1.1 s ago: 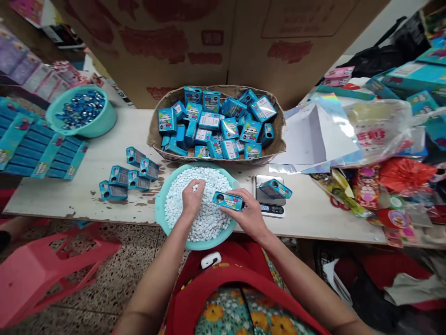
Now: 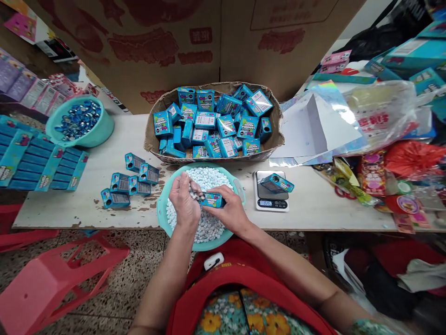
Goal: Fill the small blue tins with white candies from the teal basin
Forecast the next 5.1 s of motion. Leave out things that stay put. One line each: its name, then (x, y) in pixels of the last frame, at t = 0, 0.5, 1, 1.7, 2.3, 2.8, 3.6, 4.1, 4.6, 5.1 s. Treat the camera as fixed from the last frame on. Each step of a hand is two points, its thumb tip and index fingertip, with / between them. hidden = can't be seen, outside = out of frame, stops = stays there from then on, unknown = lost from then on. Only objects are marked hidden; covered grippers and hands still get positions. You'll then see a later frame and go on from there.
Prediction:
small blue tin: (277, 183) (277, 183) (277, 183) (277, 183) (182, 164) (129, 209) stops
small blue tin: (211, 200) (213, 199) (274, 218) (296, 220) (284, 184) (281, 182) (282, 184) (234, 195) (216, 205) (221, 199)
handful of white candies: (195, 193) (204, 191) (202, 192) hidden hidden hidden hidden (196, 192) (200, 194) (203, 187)
left hand: (187, 174)/(191, 184) (199, 170)/(198, 181) (205, 178)/(206, 184) (241, 182)/(241, 176) (188, 168)/(173, 160) (140, 196)/(125, 196) (217, 191)/(209, 184) (193, 177)/(196, 184) (189, 174)/(194, 186) (195, 166)/(198, 177)
right hand: (204, 207)/(206, 194) (207, 206)/(210, 192) (272, 225)/(276, 212) (296, 223)/(299, 215) (282, 184)/(291, 180) (311, 193)/(312, 190) (285, 190)/(295, 182) (233, 200)/(234, 187) (213, 208)/(213, 197) (223, 207)/(225, 192)

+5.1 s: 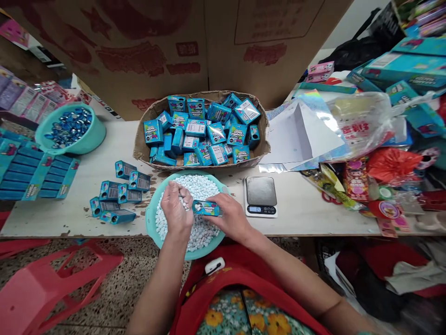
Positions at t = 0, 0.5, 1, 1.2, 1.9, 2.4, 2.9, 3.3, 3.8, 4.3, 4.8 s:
small blue tin: (206, 208) (265, 190) (270, 190) stops
small blue tin: (203, 154) (203, 154) (201, 146) (209, 163) (227, 223) (234, 220) (204, 214) (207, 210) (203, 209) (205, 206) (216, 203)
handful of white candies: (184, 200) hidden hidden hidden hidden hidden (179, 208) (183, 207) (186, 205) (187, 202) hidden
left hand: (175, 180)/(180, 190) (196, 162)/(194, 159) (202, 146)/(194, 146) (202, 166)/(191, 164) (210, 195)/(207, 185) (204, 198)/(200, 199) (173, 196)/(175, 198) (175, 188)/(178, 193) (181, 184)/(183, 194) (178, 180)/(185, 192) (173, 185)/(179, 186)
right hand: (205, 218)/(207, 204) (265, 191)/(270, 182) (276, 191)/(292, 178) (260, 197)/(271, 182) (227, 241)/(225, 215) (229, 224)/(233, 213) (197, 222)/(198, 209) (198, 219)/(199, 208) (197, 216)/(198, 204) (200, 213)/(200, 202) (211, 214)/(214, 199)

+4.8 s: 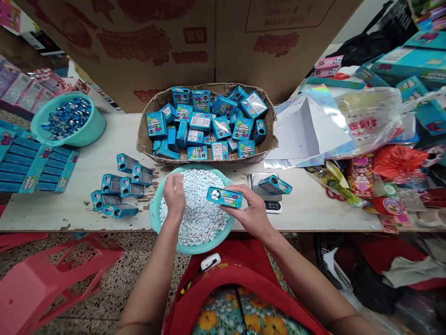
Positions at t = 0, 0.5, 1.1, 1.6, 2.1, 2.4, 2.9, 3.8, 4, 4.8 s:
small blue tin: (224, 196) (226, 197) (206, 205) (208, 205) (210, 205) (212, 205) (262, 207) (320, 207) (318, 207) (320, 211)
handful of white candies: hidden hidden (186, 198) (191, 197) (197, 199) (193, 196) (228, 182) hidden hidden hidden
left hand: (181, 178)/(186, 178) (204, 190)/(202, 193) (179, 181)/(178, 183) (183, 177)/(182, 179) (185, 177)/(193, 189) (180, 171)/(187, 183) (228, 161)/(227, 176) (289, 148)/(288, 164) (288, 147)/(287, 163) (270, 180)/(267, 182)
right hand: (222, 207)/(225, 192) (224, 205)/(227, 193) (203, 214)/(205, 201) (204, 213)/(205, 201) (207, 212)/(209, 199) (209, 213)/(211, 199) (260, 215)/(264, 201) (317, 209)/(320, 204) (315, 209)/(319, 204) (317, 214)/(320, 208)

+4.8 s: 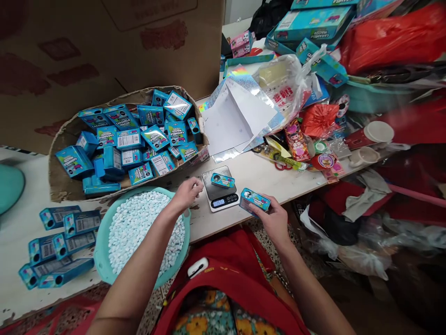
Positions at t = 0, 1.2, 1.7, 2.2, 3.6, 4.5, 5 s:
small blue tin: (223, 181) (195, 179) (108, 223) (6, 274) (7, 280) stops
small blue tin: (255, 200) (241, 191) (212, 191) (166, 224) (117, 268) (115, 261) (165, 217)
left hand: (203, 187)/(202, 190) (183, 190)/(182, 189) unknown
right hand: (252, 205)/(256, 196) (238, 197)/(246, 186) (213, 196)/(220, 185) (171, 230)/(177, 211) (120, 277)/(117, 262) (115, 272)/(112, 255) (168, 224)/(174, 205)

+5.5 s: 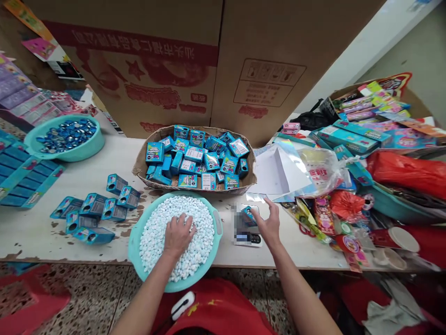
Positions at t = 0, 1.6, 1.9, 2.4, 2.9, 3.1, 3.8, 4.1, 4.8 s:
small blue tin: (242, 167) (219, 211) (224, 217) (212, 220) (199, 224) (197, 226) (190, 218) (191, 218) (203, 218)
left hand: (192, 224)/(191, 217) (193, 220)/(188, 212) (194, 217)/(188, 211) (177, 214)/(179, 215) (166, 212)/(169, 218) (168, 208)/(170, 213) (167, 196)/(172, 204) (169, 197)/(173, 202) (166, 202)/(171, 205)
right hand: (255, 208)/(265, 198) (211, 215)/(214, 208) (217, 217)/(221, 209) unknown

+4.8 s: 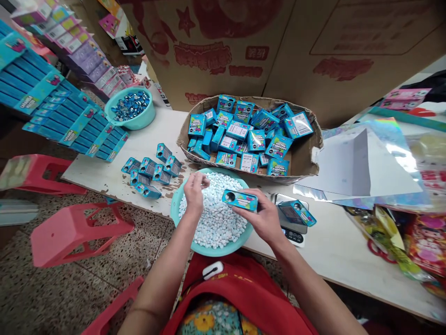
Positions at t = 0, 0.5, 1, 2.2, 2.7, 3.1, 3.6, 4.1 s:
small blue tin: (298, 213) (298, 213) (298, 213) (298, 213) (298, 213) (298, 213) (298, 213) (285, 187)
small blue tin: (240, 200) (247, 201) (228, 209) (234, 200) (234, 199) (254, 207) (314, 240) (318, 215)
left hand: (205, 175)/(209, 180) (225, 195)/(222, 194) (212, 182)/(212, 186) (215, 171)/(217, 181) (224, 172)/(224, 182) (221, 172)/(218, 179) (261, 198)/(261, 191) (295, 197)/(290, 184)
right hand: (231, 206)/(236, 194) (242, 208)/(247, 197) (225, 213)/(227, 202) (227, 206)/(230, 194) (226, 205)/(228, 194) (242, 217)/(248, 202) (300, 247)/(305, 233) (315, 219)/(322, 214)

